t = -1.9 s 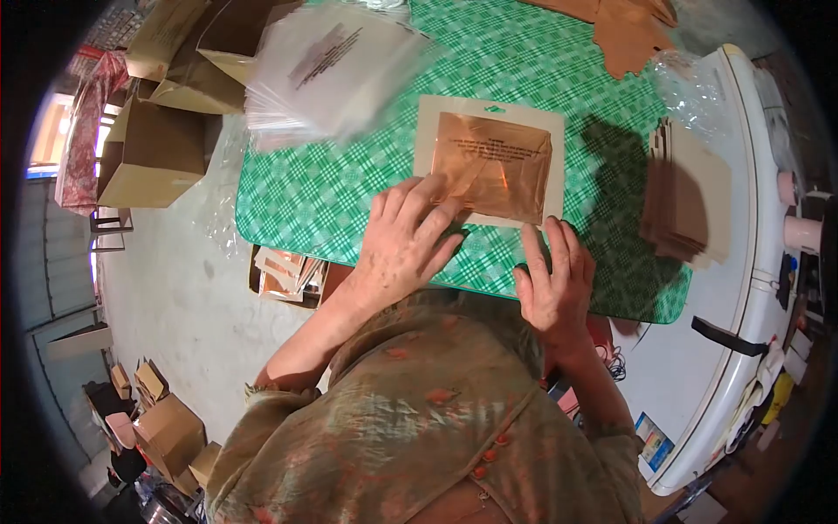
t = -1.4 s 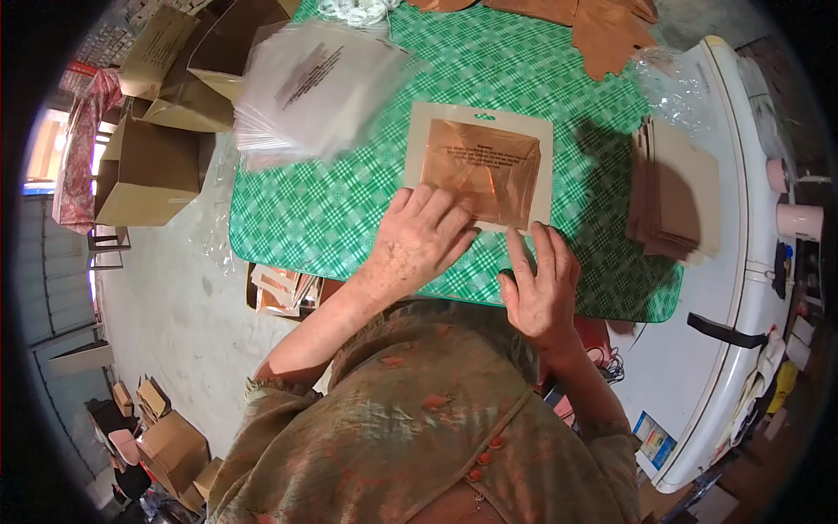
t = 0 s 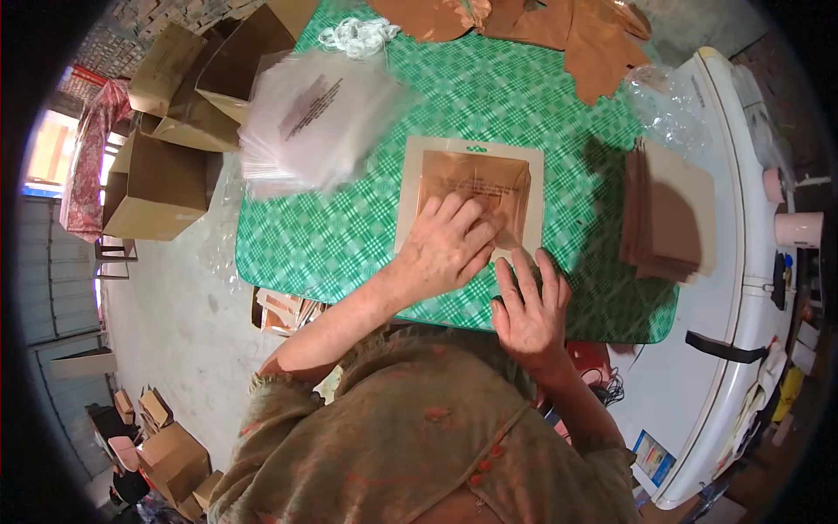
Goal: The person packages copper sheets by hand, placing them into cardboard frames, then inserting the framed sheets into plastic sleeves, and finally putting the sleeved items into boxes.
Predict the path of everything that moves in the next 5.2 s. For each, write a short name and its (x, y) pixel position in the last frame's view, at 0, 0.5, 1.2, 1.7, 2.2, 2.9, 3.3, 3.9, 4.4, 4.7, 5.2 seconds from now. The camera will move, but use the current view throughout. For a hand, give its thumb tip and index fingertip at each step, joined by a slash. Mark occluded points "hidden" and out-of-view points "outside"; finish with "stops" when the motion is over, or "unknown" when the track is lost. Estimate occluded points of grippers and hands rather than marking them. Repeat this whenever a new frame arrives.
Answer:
left hand: (487, 250)/(499, 221) (511, 251)/(529, 190) (507, 239)/(525, 185) unknown
right hand: (496, 301)/(505, 264) (494, 302)/(506, 264) (626, 195)/(631, 177) (656, 110)/(654, 107) (647, 104)/(648, 104) (563, 250)/(573, 245) (533, 296)/(542, 299) (524, 303)/(528, 300) (524, 299)/(527, 311) (529, 272)/(535, 277) (517, 292)/(538, 261)

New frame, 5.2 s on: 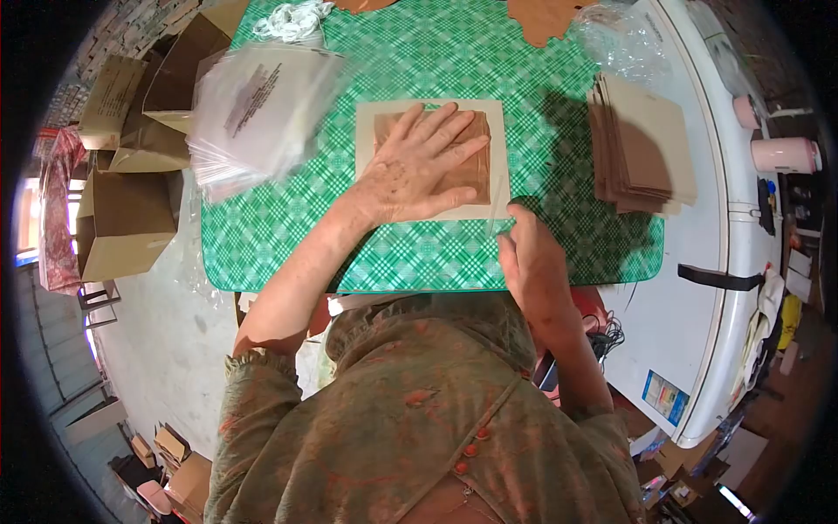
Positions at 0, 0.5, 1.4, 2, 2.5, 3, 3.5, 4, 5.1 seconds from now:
thin clear plastic strip: (499, 206) (494, 203) (495, 188) (496, 188) (496, 188) (495, 187) (497, 186) hidden hidden
right hand: (495, 246)/(511, 209) (487, 243)/(500, 195) (498, 218)/(499, 181) (499, 249)/(494, 224) (496, 250)/(493, 219) (494, 250)/(492, 218) (482, 251)/(501, 207) (512, 210)/(513, 170) (502, 189)/(500, 161)

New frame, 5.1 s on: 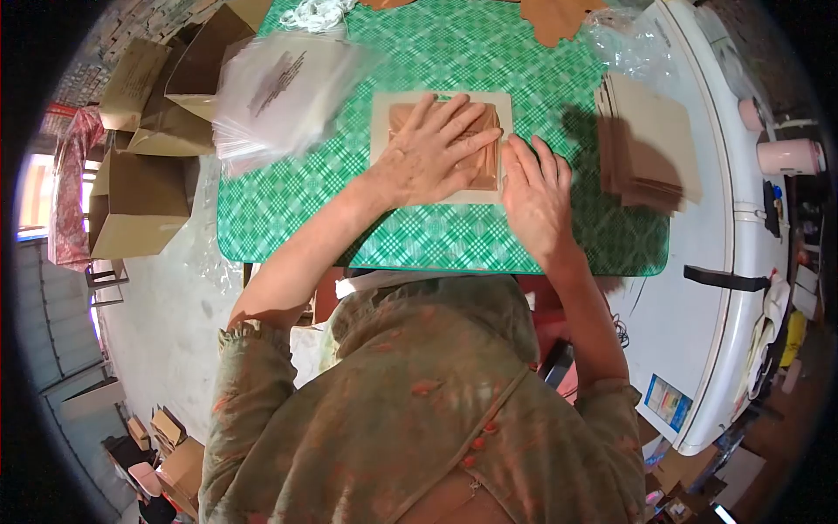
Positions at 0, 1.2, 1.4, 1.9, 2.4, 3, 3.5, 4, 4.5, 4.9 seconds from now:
sleeved copper sheet in cardboard frame: (441, 147) (442, 149) (442, 149) (441, 149) (440, 149) (440, 169) (443, 182) (442, 189) stops
right hand: (510, 175)/(509, 148) (519, 259)/(511, 232) (523, 254)/(520, 236) (513, 239)/(514, 226) (480, 287)/(485, 282) (518, 307)/(518, 271) (512, 279)/(506, 249) (513, 276)/(509, 255) (502, 264)/(510, 241) (512, 251)/(510, 243)

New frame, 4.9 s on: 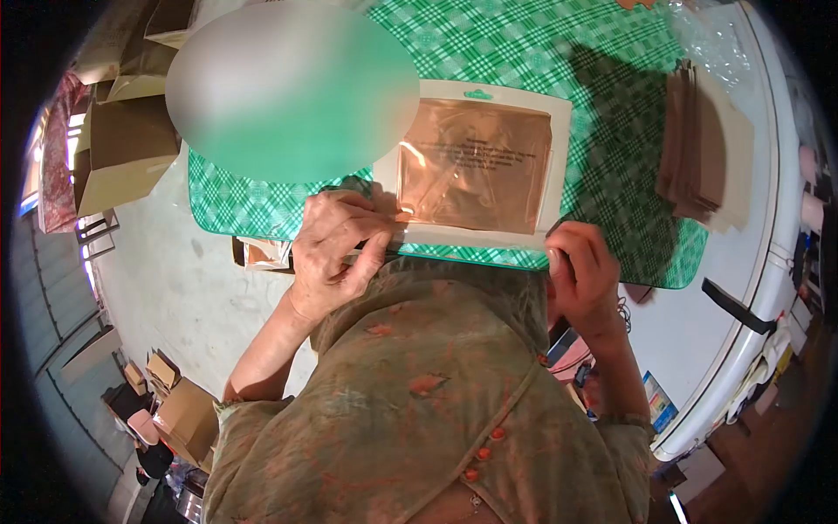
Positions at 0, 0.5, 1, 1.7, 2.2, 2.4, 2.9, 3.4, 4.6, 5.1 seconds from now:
sleeved copper sheet in cardboard frame: (473, 166) (470, 160) (469, 153) (430, 162) (380, 180) (326, 244) (281, 217) (265, 235) hidden hidden
left hand: (383, 234)/(388, 225) (389, 228)/(383, 222) (386, 218)/(378, 218) (358, 238)/(355, 218) (343, 255)/(360, 262) (309, 262)/(319, 266) (285, 252)/(295, 252) (228, 236)/(233, 237) outside outside
right hand: (550, 249)/(550, 241) (546, 239)/(553, 232) (539, 230)/(553, 226) (538, 208)/(540, 192) (486, 207)/(492, 198) (481, 199)/(491, 182) (487, 194)/(493, 179) (528, 122)/(532, 119) outside outside

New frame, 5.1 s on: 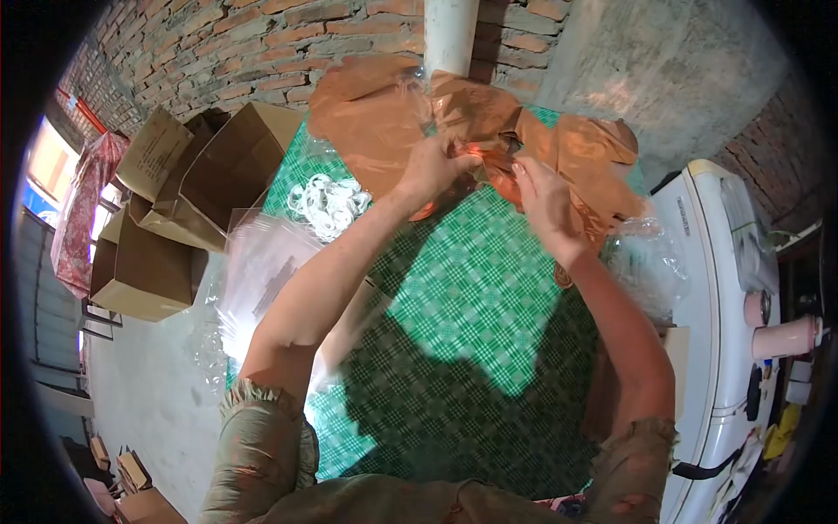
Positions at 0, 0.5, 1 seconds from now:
right hand: (509, 170)/(516, 166) (501, 169)/(518, 155) (479, 198)/(488, 186)

